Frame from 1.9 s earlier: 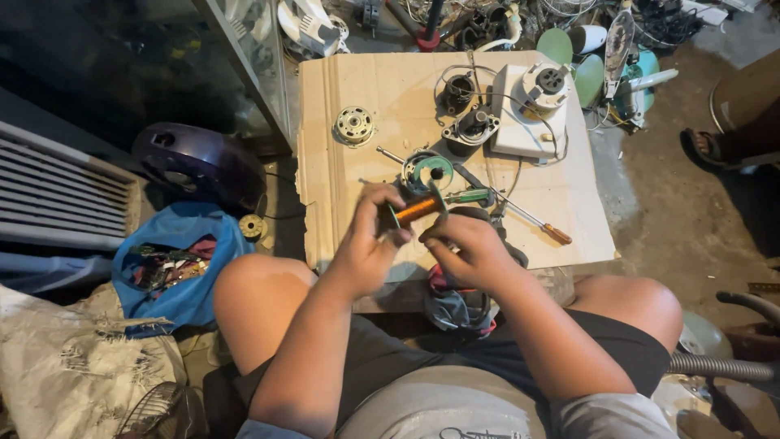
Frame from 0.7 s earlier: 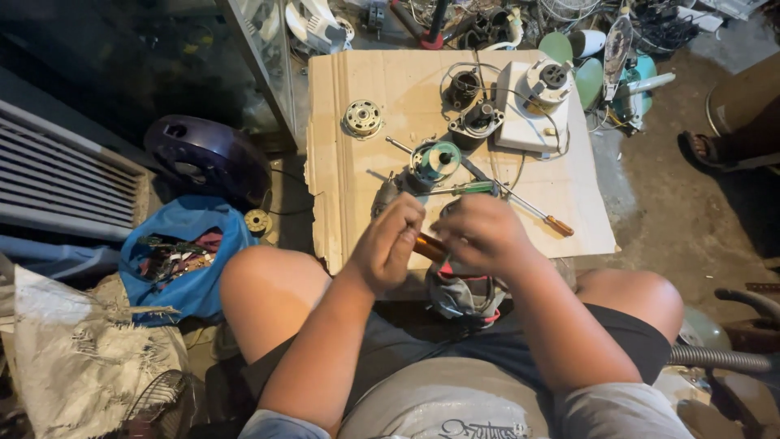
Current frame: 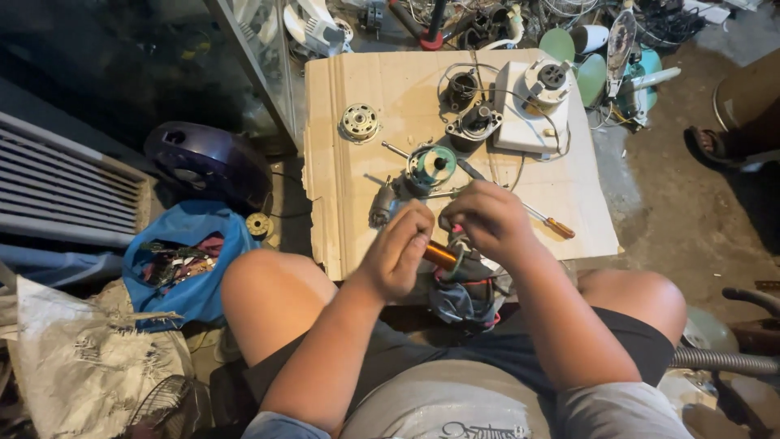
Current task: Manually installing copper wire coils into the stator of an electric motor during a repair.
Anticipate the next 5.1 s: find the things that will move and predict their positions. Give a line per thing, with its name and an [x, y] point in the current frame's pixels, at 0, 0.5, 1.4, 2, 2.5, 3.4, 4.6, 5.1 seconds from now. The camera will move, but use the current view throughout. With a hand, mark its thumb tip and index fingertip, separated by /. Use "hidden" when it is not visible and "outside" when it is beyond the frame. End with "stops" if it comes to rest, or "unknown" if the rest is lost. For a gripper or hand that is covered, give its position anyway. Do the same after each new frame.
green spool of copper wire: [438, 254] [423, 236] [423, 255] [411, 247] [416, 253] [407, 227] [411, 230] [399, 226]
left hand: [420, 234]/[425, 241] [417, 229]/[414, 224] [393, 252]/[405, 250] [383, 241]/[398, 245] [386, 245]/[402, 249] [381, 219]/[389, 227] [389, 223]/[394, 227] [369, 218]/[381, 229]
right hand: [450, 222]/[443, 217] [434, 244]/[436, 234] [424, 244]/[421, 242] [420, 257]/[425, 251] [420, 237]/[416, 236] [426, 271]/[422, 262] [421, 272]/[428, 260] [412, 272]/[413, 267]

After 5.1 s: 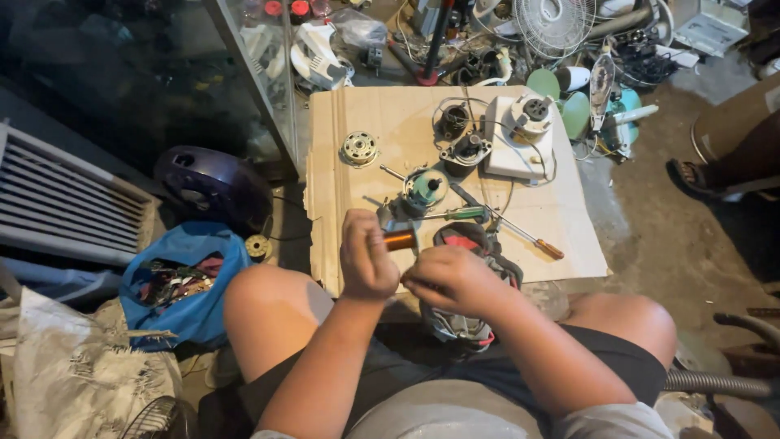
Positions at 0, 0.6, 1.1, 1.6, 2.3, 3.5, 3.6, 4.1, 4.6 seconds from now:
green spool of copper wire: [396, 240] [400, 246] [396, 258] [392, 263] [393, 249] [407, 265] [417, 282] [409, 276] [402, 264]
left hand: [368, 232]/[379, 243] [382, 248]/[385, 248] [372, 279]/[377, 269] [362, 286]/[376, 274] [374, 255]/[377, 255] [397, 265]/[395, 264] [395, 276]/[400, 275] [383, 262]/[390, 268] [384, 252]/[386, 259]
right hand: [408, 285]/[409, 281] [407, 295]/[409, 288] [403, 292]/[405, 287] [414, 270]/[417, 267] [405, 296]/[404, 288] [422, 265]/[416, 259] [425, 248]/[418, 244] [425, 248]/[417, 242] [423, 262]/[422, 252]

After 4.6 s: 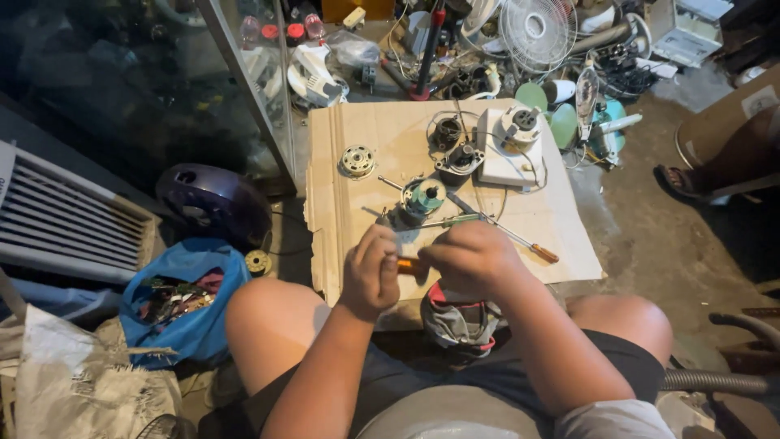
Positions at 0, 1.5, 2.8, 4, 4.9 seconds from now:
green spool of copper wire: [406, 266] [400, 251] [397, 272] [382, 249] [405, 269]
left hand: [388, 254]/[390, 262] [388, 248]/[382, 255] [366, 265]/[382, 272] [357, 242]/[367, 249] [375, 257]/[388, 266]
right hand: [425, 263]/[424, 254] [415, 277]/[414, 271] [415, 266]/[414, 259] [399, 293]/[401, 288] [413, 261]/[418, 260]

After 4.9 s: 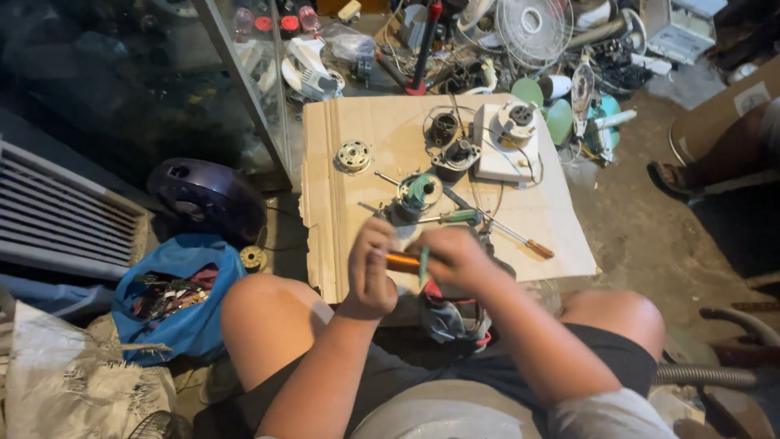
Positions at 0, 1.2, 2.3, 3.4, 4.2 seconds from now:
green spool of copper wire: [403, 262] [389, 243] [386, 247] [382, 249] [402, 257]
left hand: [373, 250]/[386, 260] [359, 241]/[375, 248] [358, 244]/[375, 252] [354, 247]/[374, 253] [398, 256]/[391, 256]
right hand: [411, 254]/[416, 254] [399, 287]/[403, 280] [414, 264]/[414, 261] [411, 275]/[411, 266] [415, 265]/[416, 258]

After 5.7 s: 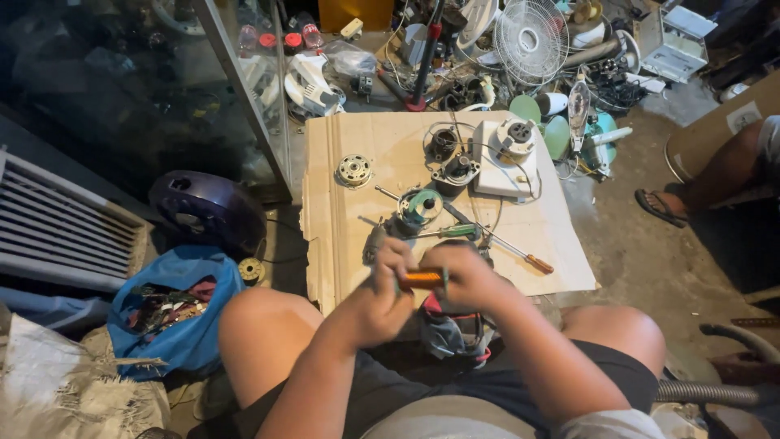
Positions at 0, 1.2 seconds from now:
green spool of copper wire: [422, 278] [401, 271]
left hand: [406, 293]/[400, 279] [389, 283]/[380, 279]

